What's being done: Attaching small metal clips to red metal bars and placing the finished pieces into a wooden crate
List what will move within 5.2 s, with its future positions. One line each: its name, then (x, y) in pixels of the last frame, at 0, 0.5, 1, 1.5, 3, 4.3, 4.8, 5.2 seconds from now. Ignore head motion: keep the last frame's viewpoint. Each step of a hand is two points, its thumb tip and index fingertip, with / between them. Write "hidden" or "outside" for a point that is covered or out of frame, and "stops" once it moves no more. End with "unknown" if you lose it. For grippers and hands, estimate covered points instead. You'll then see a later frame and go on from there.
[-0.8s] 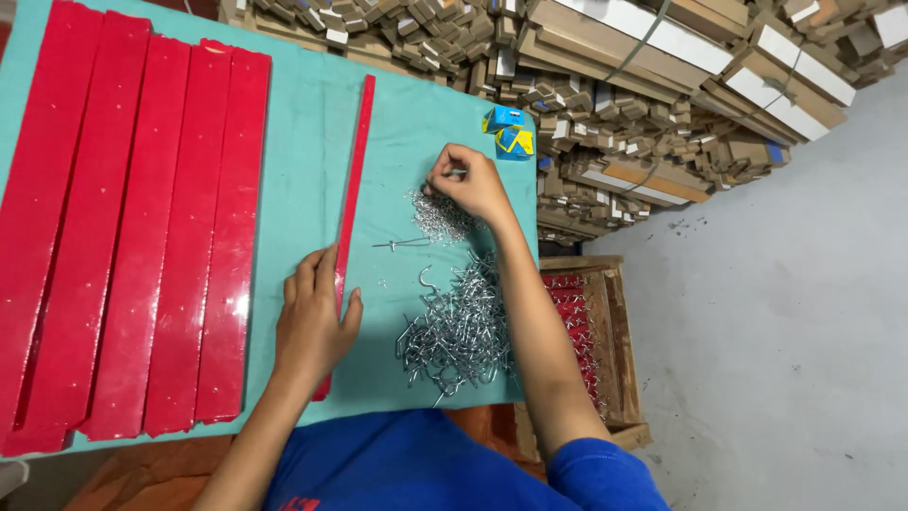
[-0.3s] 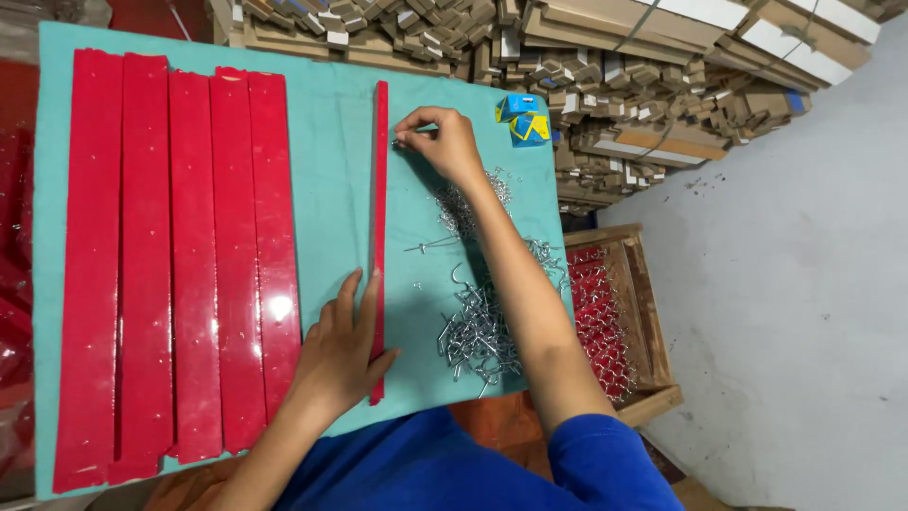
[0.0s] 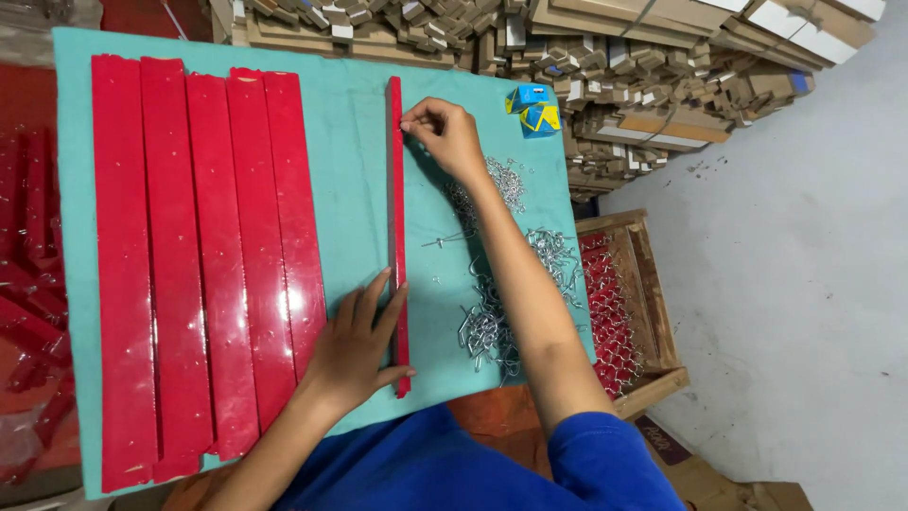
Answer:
right hand: (405, 128)/(403, 119) (405, 129)/(405, 124) (405, 128)/(404, 123) (403, 133)/(407, 135) (421, 149)/(411, 146) (404, 327)/(409, 333) stops

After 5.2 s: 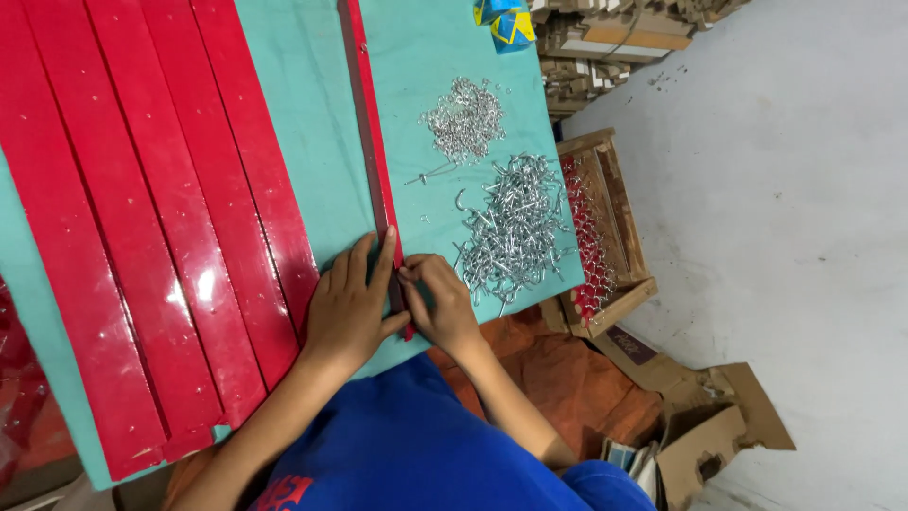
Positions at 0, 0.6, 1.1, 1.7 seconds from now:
red bar: (376, 166) (381, 186) (379, 176) (371, 133)
thin metal pin tool: (426, 176) (424, 176) (432, 157) (481, 98)
left hand: (401, 313)/(392, 232) (396, 234)/(358, 208) (400, 197)/(367, 174) (366, 146)/(340, 106)
right hand: (402, 279)/(404, 281) (439, 182)/(433, 166) (435, 167)/(437, 159) (491, 93)/(483, 83)

